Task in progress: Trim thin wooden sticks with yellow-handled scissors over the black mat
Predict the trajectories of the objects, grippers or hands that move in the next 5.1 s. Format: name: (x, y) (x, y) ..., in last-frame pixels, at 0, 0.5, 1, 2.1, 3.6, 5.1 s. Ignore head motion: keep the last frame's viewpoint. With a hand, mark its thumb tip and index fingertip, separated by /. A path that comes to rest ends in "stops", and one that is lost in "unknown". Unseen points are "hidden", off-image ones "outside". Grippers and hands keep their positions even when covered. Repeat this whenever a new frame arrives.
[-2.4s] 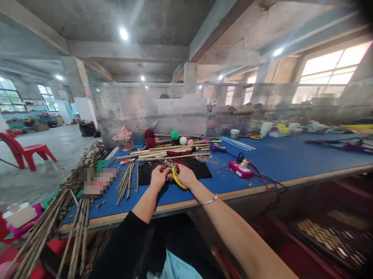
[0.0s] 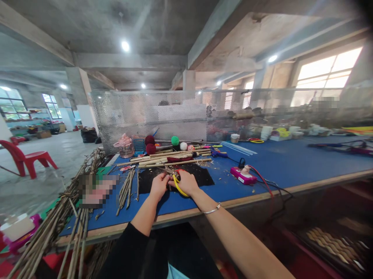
yellow-handled scissors: (175, 179) (174, 180) (176, 178) (183, 170) (188, 169) (176, 177)
left hand: (170, 176)/(171, 174) (169, 176)/(172, 176) (167, 173)/(167, 172) (150, 169)/(149, 170) (159, 165)/(158, 166) (172, 173)/(172, 171)
right hand: (171, 182)/(177, 176) (170, 183)/(178, 179) (173, 179)/(181, 178) (180, 172)/(184, 174) (185, 166)/(187, 173) (173, 180)/(175, 174)

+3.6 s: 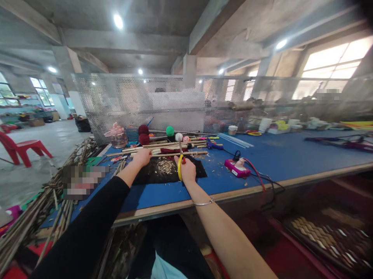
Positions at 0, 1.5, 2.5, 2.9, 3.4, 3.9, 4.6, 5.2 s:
yellow-handled scissors: (180, 161) (167, 169) (166, 170) (166, 169) (167, 169) (169, 168) (178, 160) (168, 160)
short thin wooden stick: hidden (160, 166) (160, 166) (161, 165) (160, 165) (155, 161) (156, 155) (157, 158)
left hand: (151, 157)/(150, 157) (162, 165)/(163, 163) (162, 166)/(164, 165) (163, 166)/(165, 165) (161, 166)/(163, 164) (156, 165)/(158, 165) (159, 158)/(159, 161) (159, 160)/(160, 159)
right hand: (177, 158)/(180, 165) (164, 172)/(167, 166) (162, 173)/(171, 168) (162, 173)/(171, 168) (163, 172)/(172, 170) (167, 168)/(174, 168) (174, 160)/(178, 164) (164, 163)/(169, 161)

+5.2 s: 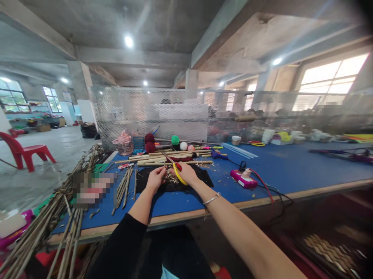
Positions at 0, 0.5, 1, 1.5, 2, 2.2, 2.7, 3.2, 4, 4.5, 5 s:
yellow-handled scissors: (175, 168) (173, 176) (174, 176) (174, 176) (175, 177) (176, 177) (175, 177) (174, 178) (173, 179) (179, 173) (182, 168)
left hand: (167, 169)/(167, 167) (167, 170)/(167, 167) (169, 172)/(170, 169) (167, 172)/(169, 170) (168, 172)/(170, 170) (168, 172)/(169, 170) (169, 172)/(171, 170) (171, 176)/(174, 172) (171, 174)/(173, 173) (162, 172)/(164, 170) (161, 173)/(163, 170)
right hand: (172, 171)/(176, 170) (169, 181)/(175, 172) (169, 181)/(175, 174) (169, 181)/(175, 174) (170, 181)/(178, 178) (171, 180)/(178, 178) (171, 180)/(178, 177) (170, 184)/(177, 174) (169, 181)/(178, 177) (174, 175)/(180, 176) (176, 178)/(180, 176)

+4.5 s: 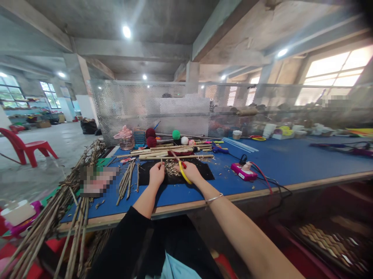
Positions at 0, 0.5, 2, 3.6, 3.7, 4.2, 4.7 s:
yellow-handled scissors: (181, 166) (184, 161) (192, 175) hidden (178, 160) (178, 161) (183, 162)
right hand: (175, 167)/(182, 169) (177, 171)/(181, 169) (193, 184)/(194, 178) unknown

